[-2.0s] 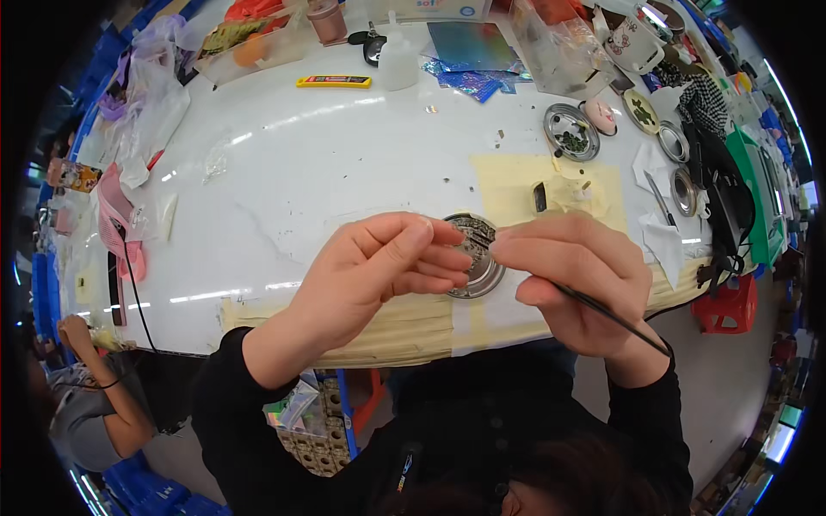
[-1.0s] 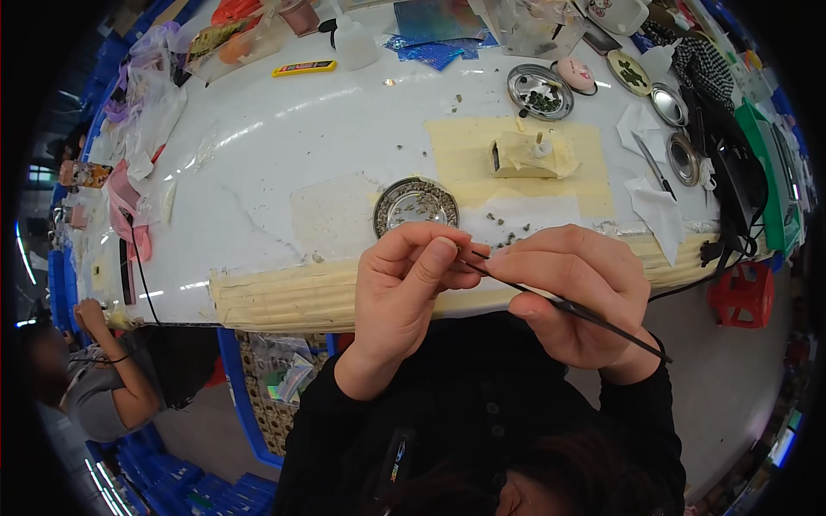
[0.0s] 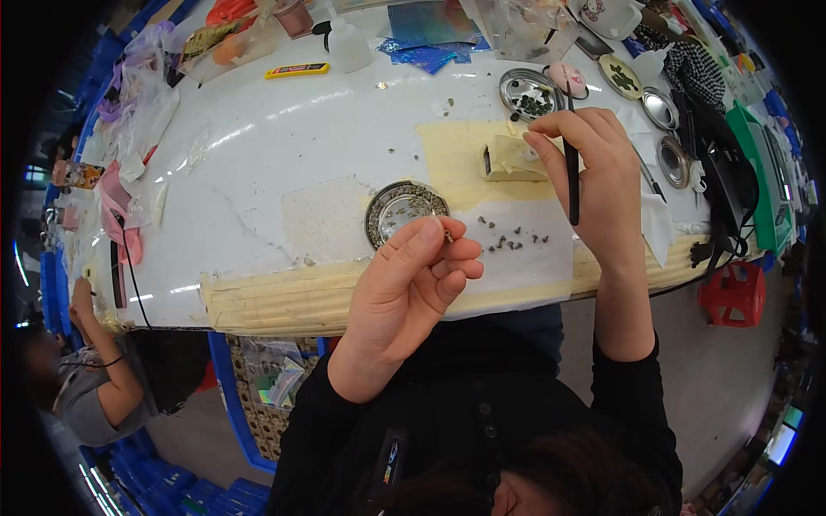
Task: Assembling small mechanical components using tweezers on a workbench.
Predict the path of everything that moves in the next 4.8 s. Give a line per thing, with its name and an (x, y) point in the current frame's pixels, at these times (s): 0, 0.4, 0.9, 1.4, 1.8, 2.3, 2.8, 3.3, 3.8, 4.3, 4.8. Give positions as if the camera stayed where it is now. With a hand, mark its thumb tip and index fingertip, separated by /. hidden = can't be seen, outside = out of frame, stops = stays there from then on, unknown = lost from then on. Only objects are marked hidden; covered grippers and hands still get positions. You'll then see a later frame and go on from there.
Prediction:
black tweezers: (572, 161) (627, 214) (573, 241) (564, 237) (564, 235) (602, 215) (630, 200) (579, 170) (619, 173) (653, 195) (658, 238)
thin glue needle with tan handle: (530, 133) (562, 181) (515, 232) (513, 231) (515, 230) (551, 202) (589, 172) (539, 140) stops
tiny metal component: (448, 236) (454, 238) (467, 247) (468, 247) (467, 248) (463, 246) (458, 244) (363, 175) (370, 140) stops
left hand: (414, 224)/(450, 222) (418, 226)/(455, 225) (433, 235)/(468, 231) stops
right hand: (535, 137)/(548, 132) (554, 177)/(570, 162) (519, 231)/(529, 219) (513, 232)/(525, 221) (514, 227)/(524, 218) unknown

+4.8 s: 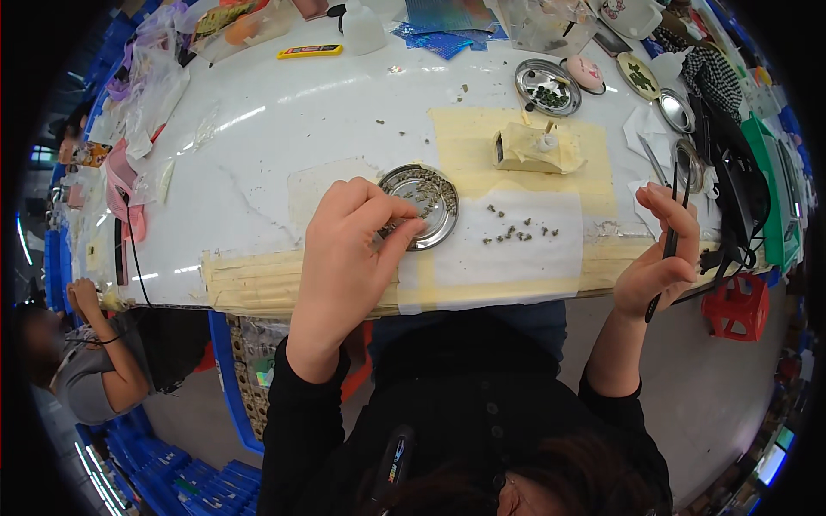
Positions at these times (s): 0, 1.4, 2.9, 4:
black tweezers: (671, 239) (642, 232) (623, 212) (623, 212)
left hand: (408, 224)/(404, 213) (420, 214)/(412, 209) (493, 253)/(504, 238) (495, 271)/(502, 255)
right hand: (689, 282)/(654, 187) (627, 217)/(631, 203) (522, 252)/(535, 248) (522, 264)/(514, 251)

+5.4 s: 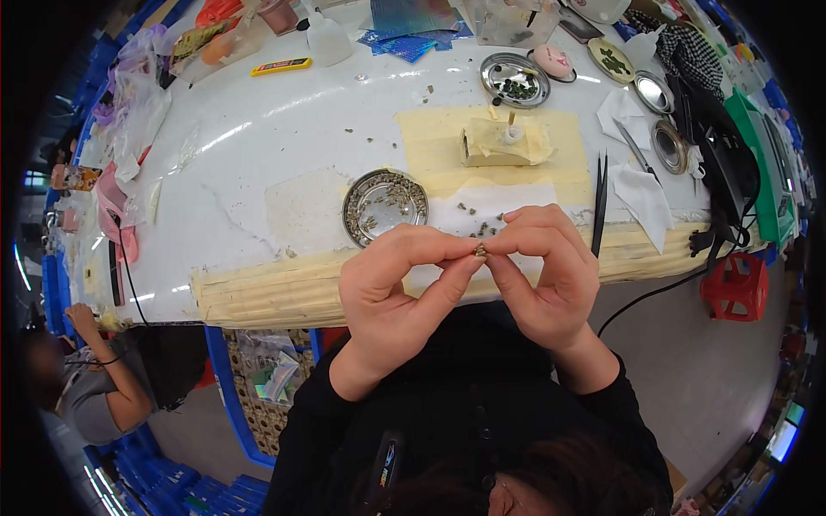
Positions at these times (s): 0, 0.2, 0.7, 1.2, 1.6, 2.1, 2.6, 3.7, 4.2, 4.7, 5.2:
thin glue needle with tan handle: (511, 119) (511, 119) (511, 119) (511, 119) (511, 119) (515, 116) (531, 179) (521, 186) (520, 184) (520, 185) (519, 120)
tiny metal component: (480, 250) (478, 249) (473, 222) (464, 221) (475, 204) (464, 199) (471, 207) hidden (471, 206) stops
left hand: (470, 262)/(467, 244) (468, 259)/(465, 241) (461, 231)/(458, 213) (453, 225)/(450, 211) (461, 212)/(461, 197) (453, 210)/(449, 196) (460, 218)/(457, 200) unknown

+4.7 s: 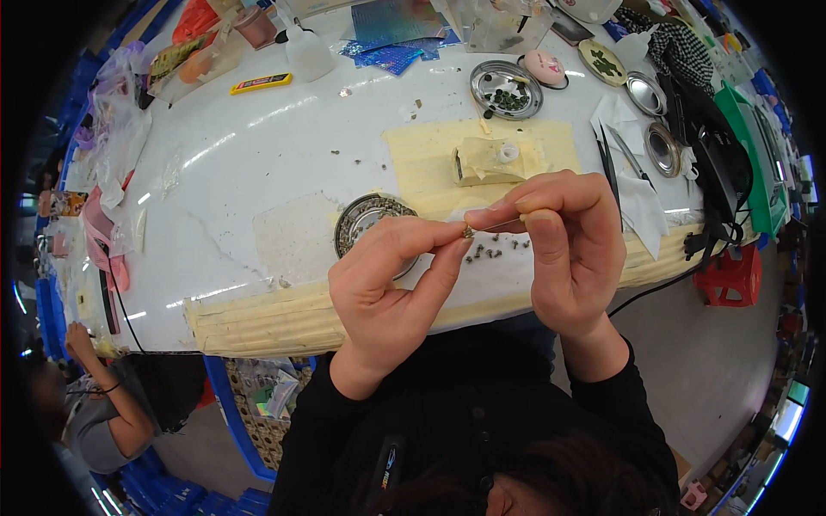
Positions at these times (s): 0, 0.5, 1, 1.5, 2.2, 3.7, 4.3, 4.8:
thin glue needle with tan handle: (521, 218) (515, 138) (526, 149) stops
tiny metal component: (469, 233) (465, 233) (475, 238) (481, 251) (483, 270) (483, 256) (489, 256) (485, 264)
left hand: (457, 245)/(450, 229) (453, 244)/(449, 228) (459, 243)/(459, 232) (467, 256)/(468, 240) (470, 273)/(475, 259) (470, 257)/(473, 248) (473, 256)/(479, 244) (469, 265)/(475, 253)
right hand: (534, 214)/(524, 197) (523, 143)/(530, 129) (484, 239)/(490, 235) (488, 249)/(492, 248) (494, 253)/(475, 262) (485, 263)/(493, 254) (499, 256)/(496, 256) (498, 254)/(486, 258)

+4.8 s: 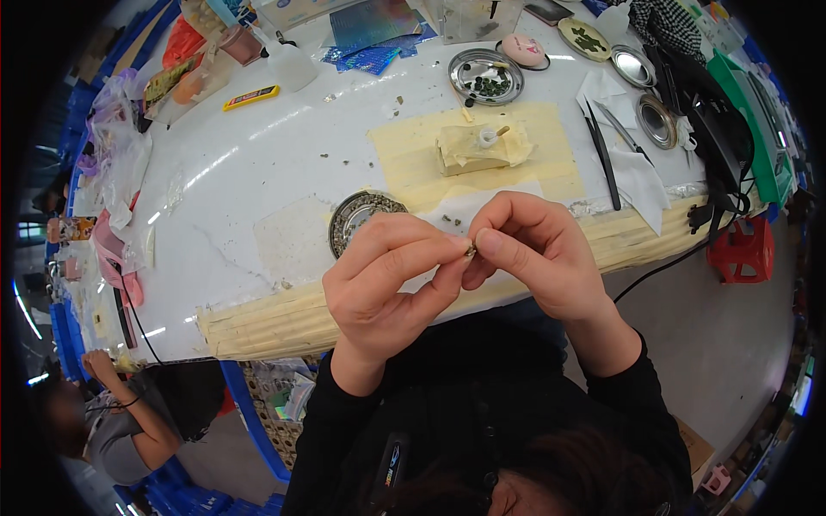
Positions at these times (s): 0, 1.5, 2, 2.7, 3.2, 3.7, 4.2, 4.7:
right hand: (482, 238)/(471, 245) (487, 246)/(489, 238) (484, 249)/(472, 255) (486, 246)/(475, 252) (475, 250)/(477, 236) (484, 238)/(471, 251) (475, 250)/(485, 241) (482, 242)/(474, 247)

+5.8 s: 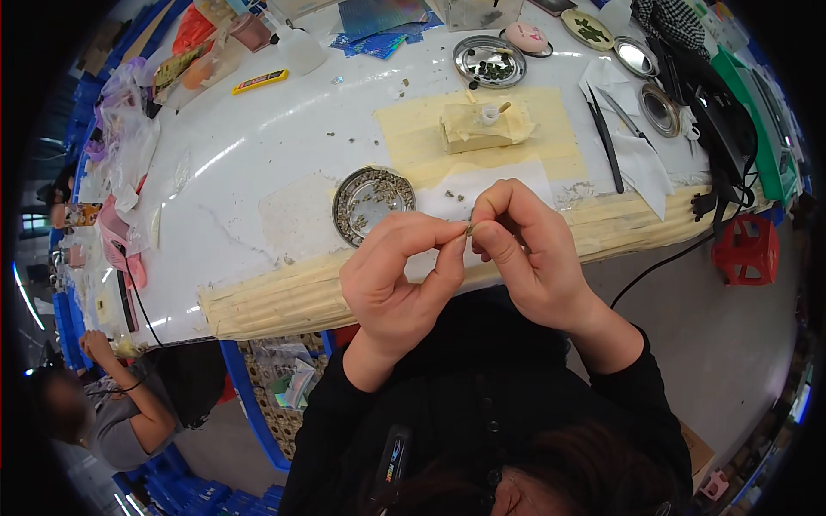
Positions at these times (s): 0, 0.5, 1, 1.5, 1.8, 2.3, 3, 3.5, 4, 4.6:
tiny metal component: (469, 228) (454, 226) (422, 213) (447, 228) (449, 230) (451, 225) (458, 230) stops
left hand: (457, 238)/(451, 226) (444, 236)/(433, 229) (411, 230)/(406, 219) (439, 240)/(433, 227) (437, 239)/(435, 231) (436, 228)/(439, 228) (437, 227)/(447, 228) (448, 236)/(454, 235) (449, 236)/(454, 232) (449, 234)/(450, 225)
right hand: (470, 231)/(476, 227) (454, 228)/(467, 222) (451, 257)/(457, 248) (461, 231)/(452, 211) (462, 229)/(454, 212) (463, 225)/(462, 210) (462, 238)/(465, 220) (473, 235)/(466, 220) (476, 231)/(469, 220) (469, 238)/(467, 215)

